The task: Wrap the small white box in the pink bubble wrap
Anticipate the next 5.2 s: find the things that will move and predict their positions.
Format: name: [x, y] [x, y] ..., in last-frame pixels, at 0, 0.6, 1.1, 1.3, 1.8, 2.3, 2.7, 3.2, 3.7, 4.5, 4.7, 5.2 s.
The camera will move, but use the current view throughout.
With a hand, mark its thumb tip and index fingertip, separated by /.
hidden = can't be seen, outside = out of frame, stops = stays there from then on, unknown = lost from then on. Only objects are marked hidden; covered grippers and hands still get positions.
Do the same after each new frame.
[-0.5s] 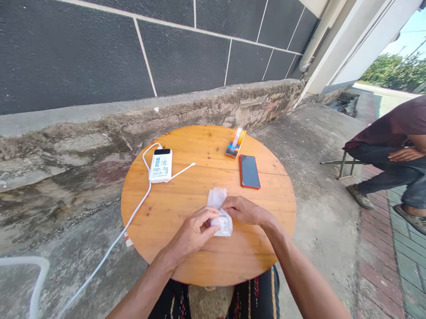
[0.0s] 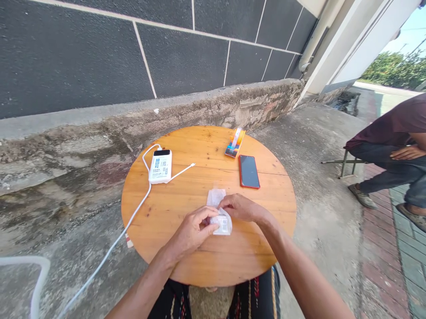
small white box: [220, 224] [220, 224] [219, 210] [220, 208] [219, 210] [204, 232] [203, 231] [200, 233] [205, 234] stops
pink bubble wrap: [218, 209] [219, 208] [218, 208] [219, 206] [217, 207] [202, 229] [201, 228] [199, 229] [203, 231] stops
left hand: [217, 225]/[221, 218] [217, 223]/[220, 217] [219, 206]/[217, 208] [217, 201]/[215, 206] [206, 212]/[207, 204] [197, 239]/[201, 221] [196, 238]/[195, 216] [196, 240]/[198, 223] stops
right hand: [226, 211]/[220, 215] [226, 241]/[221, 219] unknown

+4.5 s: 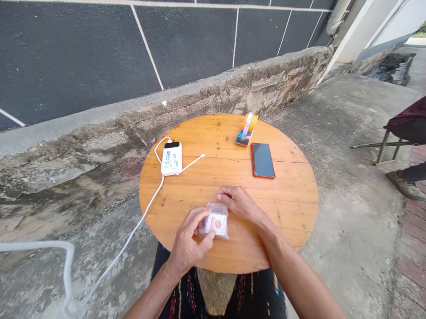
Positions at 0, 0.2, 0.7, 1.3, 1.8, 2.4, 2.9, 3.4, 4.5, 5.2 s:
small white box: [216, 224] [217, 224] [217, 224] [218, 221] [219, 221] [218, 221] [216, 221] [210, 220] [218, 219] [221, 213]
left hand: [208, 231]/[211, 215] [208, 231]/[211, 215] [209, 230]/[212, 213] [211, 229]/[213, 212] [212, 228]/[213, 211] [211, 228]/[213, 212] [211, 228]/[212, 212] [210, 228]/[209, 208] [208, 235]/[200, 204] [211, 225]/[207, 195]
right hand: [220, 196]/[220, 202] [220, 196]/[222, 203] [219, 197]/[222, 205] [220, 202]/[221, 207] [220, 201]/[221, 208] [220, 201]/[222, 208] [218, 206]/[219, 214] [225, 221]/[218, 219] [218, 235]/[231, 199] [225, 227]/[238, 199]

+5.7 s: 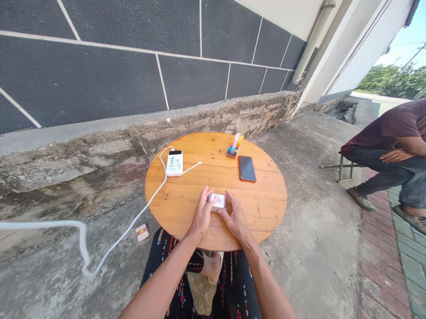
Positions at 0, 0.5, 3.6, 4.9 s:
left hand: [211, 201]/[208, 187] [213, 199]/[211, 188] outside outside
right hand: [221, 209]/[227, 192] [220, 213]/[227, 193] [227, 204]/[225, 201] [228, 206]/[230, 199]

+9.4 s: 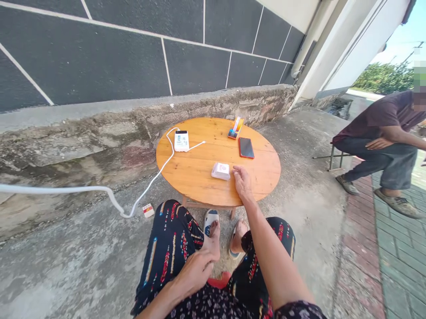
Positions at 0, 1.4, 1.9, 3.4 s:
left hand: [211, 264]/[217, 268] [220, 171]/[216, 159] [221, 170]/[216, 157] [218, 173]/[216, 156]
right hand: [236, 171]/[233, 167] [226, 173]/[227, 158] stops

